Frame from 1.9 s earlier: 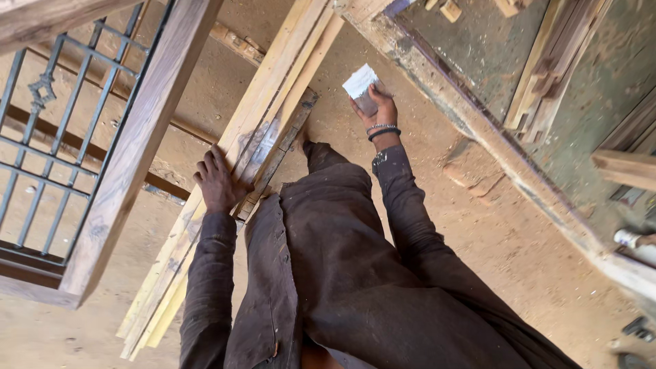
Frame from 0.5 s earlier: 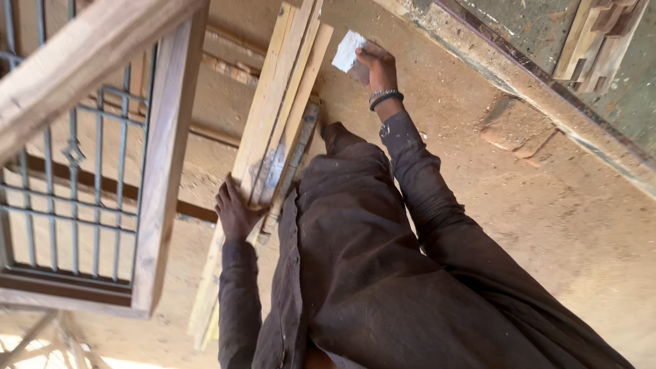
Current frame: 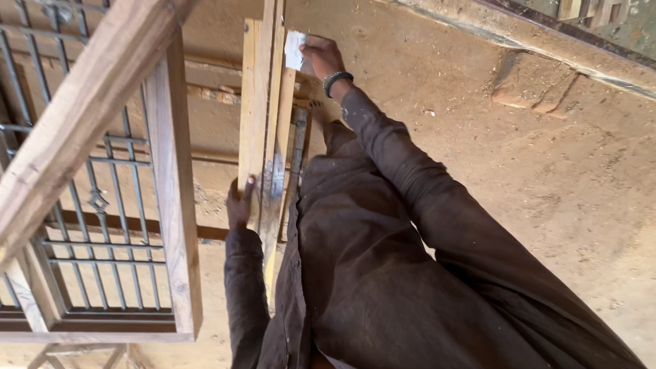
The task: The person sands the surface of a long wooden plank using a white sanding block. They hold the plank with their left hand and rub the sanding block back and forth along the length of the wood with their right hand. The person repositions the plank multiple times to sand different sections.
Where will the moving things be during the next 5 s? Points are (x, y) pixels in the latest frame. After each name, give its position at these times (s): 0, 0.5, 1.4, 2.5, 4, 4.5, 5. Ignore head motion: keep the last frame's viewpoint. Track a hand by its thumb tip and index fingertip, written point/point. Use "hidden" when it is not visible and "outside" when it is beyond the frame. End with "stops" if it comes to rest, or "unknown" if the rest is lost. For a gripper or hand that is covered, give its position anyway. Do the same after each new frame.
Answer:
white-edged sanding block: (298, 52) (296, 48) (301, 58) (353, 70) (224, 191) (217, 184) (215, 156)
bundle of long pale wooden planks: (262, 179) (262, 179) (262, 179) (262, 179) (195, 233) (215, 235) (203, 218)
left hand: (253, 178)/(243, 177) (253, 177)/(248, 173) (254, 182)/(246, 177) (188, 210)/(177, 206) (192, 362)/(192, 331) (219, 358)/(219, 324) (191, 342)/(204, 306)
right hand: (303, 46)/(302, 47) (301, 41)/(299, 37) (300, 47)/(305, 54) (367, 68)/(361, 59) (220, 187)/(215, 178) (213, 184)/(209, 175) (214, 153)/(208, 143)

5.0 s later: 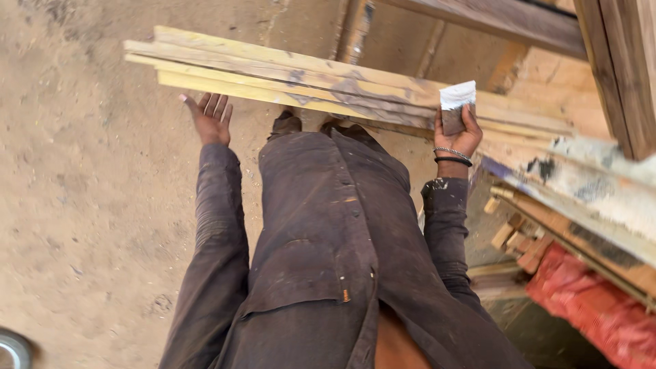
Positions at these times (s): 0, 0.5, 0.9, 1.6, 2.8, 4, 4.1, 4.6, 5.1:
white-edged sanding block: (457, 106) (474, 140) (475, 148) (512, 139) (514, 73) (539, 83) (533, 84) (489, 82) (562, 103)
bundle of long pale wooden planks: (354, 87) (354, 68) (355, 70) (353, 78) (344, 96) (341, 96) (339, 97) (346, 96) (335, 90)
left hand: (183, 99)/(209, 94) (212, 76)/(248, 66) (215, 74)/(251, 58) (226, 88)/(255, 72) (265, 87)/(257, 70) (249, 81)/(255, 71) (245, 86)/(253, 74) (246, 84)/(260, 70) (256, 88)/(249, 76)
right hand: (468, 108)/(468, 98) (485, 143)/(484, 137) (487, 155)/(487, 147) (517, 147)/(523, 139) (523, 81)/(521, 65) (545, 87)/(548, 81) (539, 86)/(541, 80) (501, 88)/(499, 82) (570, 105)/(568, 98)

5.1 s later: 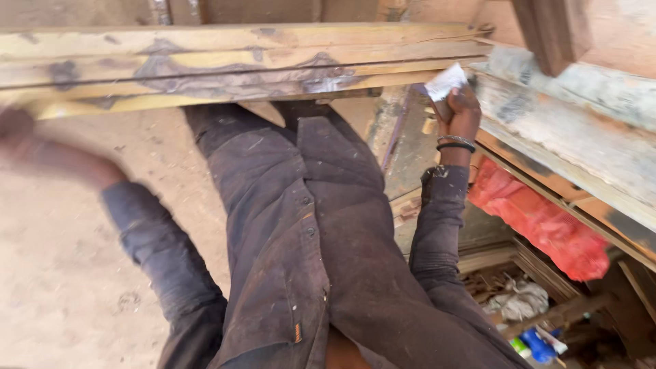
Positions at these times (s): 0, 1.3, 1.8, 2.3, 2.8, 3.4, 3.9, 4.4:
white-edged sanding block: (446, 88) (445, 44) (454, 34) (473, 37) (492, 40) (509, 34) (451, 29) (485, 3)
bundle of long pale wooden planks: (200, 67) (204, 44) (200, 41) (200, 35) (200, 37) (198, 36) stops
left hand: (35, 105)/(17, 86) (317, 22)/(285, 7) (325, 16)/(290, 7) (329, 11)/(295, 1) (329, 10)/(294, 1) (329, 6)/outside stops
right hand: (453, 92)/(453, 81) (447, 28)/(454, 33) (460, 21)/(461, 28) (494, 26)/(484, 32) (515, 32)/(504, 35) (531, 27)/(522, 26) (467, 20)/(460, 25) (499, 6)/(498, 4)

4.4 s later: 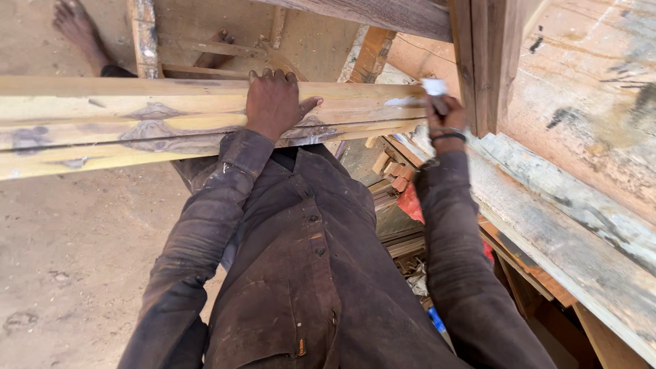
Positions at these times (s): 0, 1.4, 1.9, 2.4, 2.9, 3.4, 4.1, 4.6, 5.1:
white-edged sanding block: (436, 93) (438, 102) (453, 101) (449, 101) (444, 99) (437, 90) (408, 88) (425, 135) (448, 179)
bundle of long pale wooden planks: (184, 120) (193, 119) (190, 116) (187, 116) (179, 116) (182, 114) (185, 115) (175, 117) (177, 137)
left hand: (322, 102)/(287, 84) (327, 103)/(291, 84) (322, 102)/(286, 83) (322, 101)/(285, 83) (322, 100)/(283, 89) (323, 97)/(285, 85) (323, 97)/(285, 85) (324, 99)/(287, 85) (339, 99)/(304, 102)
right hand: (447, 98)/(445, 95) (446, 105)/(440, 102) (462, 104)/(462, 101) (454, 101)/(452, 104) (446, 96)/(453, 97) (438, 91)/(451, 94) (409, 90)/(421, 91) (429, 139)/(434, 124) (453, 186)/(458, 174)

